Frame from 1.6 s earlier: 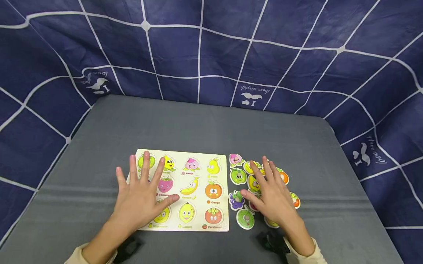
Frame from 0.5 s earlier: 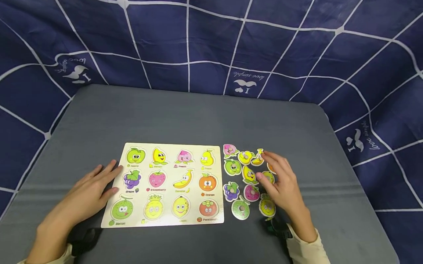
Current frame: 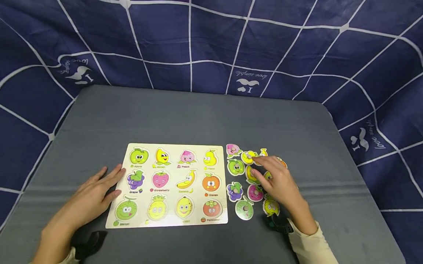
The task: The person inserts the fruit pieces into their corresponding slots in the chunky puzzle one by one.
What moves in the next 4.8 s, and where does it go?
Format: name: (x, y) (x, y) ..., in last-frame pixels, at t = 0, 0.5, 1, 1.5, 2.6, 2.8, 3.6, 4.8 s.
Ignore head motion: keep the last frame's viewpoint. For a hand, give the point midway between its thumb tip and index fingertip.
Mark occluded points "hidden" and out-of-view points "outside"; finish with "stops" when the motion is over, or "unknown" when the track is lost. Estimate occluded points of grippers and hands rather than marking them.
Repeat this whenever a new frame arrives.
green apple puzzle piece: (236, 167) (236, 167) (236, 167) (236, 167) (235, 167) (235, 166) (222, 166) (199, 168)
right hand: (250, 166) (241, 165) (233, 167) (234, 167) (235, 167) (234, 166) (221, 166) (199, 167)

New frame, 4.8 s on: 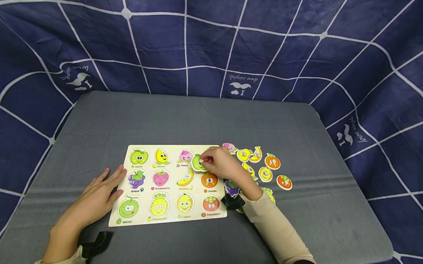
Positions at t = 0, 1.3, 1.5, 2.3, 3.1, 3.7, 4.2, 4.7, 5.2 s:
green apple puzzle piece: (199, 163) (177, 164) (174, 164) (162, 162) (152, 160) (149, 158) (147, 158) (142, 158) (138, 157)
right hand: (198, 163) (177, 164) (173, 163) (161, 162) (150, 160) (147, 158) (144, 157) (140, 158) (137, 157)

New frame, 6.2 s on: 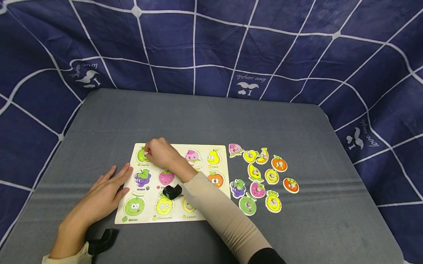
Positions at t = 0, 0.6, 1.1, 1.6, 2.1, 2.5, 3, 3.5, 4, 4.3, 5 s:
right hand: (142, 156) (148, 154) (155, 150) (170, 149) (185, 151) (195, 154) (210, 160) (223, 163) (235, 165) (243, 166) (252, 171)

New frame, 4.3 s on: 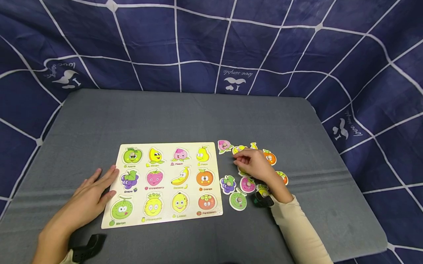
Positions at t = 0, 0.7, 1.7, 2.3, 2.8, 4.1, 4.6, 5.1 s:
yellow mango puzzle piece: (244, 167) (244, 167) (244, 167) (242, 165) (234, 162) (215, 161) (210, 160) (205, 158)
right hand: (232, 162) (241, 167) (244, 171) (242, 169) (233, 166) (214, 163) (210, 163) (204, 161)

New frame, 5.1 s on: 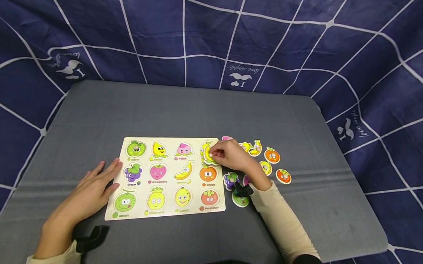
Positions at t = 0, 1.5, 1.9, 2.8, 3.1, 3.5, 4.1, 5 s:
yellow mango puzzle piece: (210, 155) (188, 151) (184, 151) (176, 150) (172, 150) (168, 150) (162, 150) (158, 149)
right hand: (208, 157) (187, 153) (182, 153) (173, 152) (170, 152) (165, 152) (159, 152) (154, 151)

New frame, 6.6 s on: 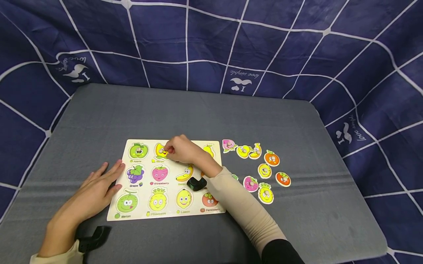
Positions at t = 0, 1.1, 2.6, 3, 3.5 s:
right hand: (164, 156) (176, 150) (202, 145) (208, 144) (215, 143)

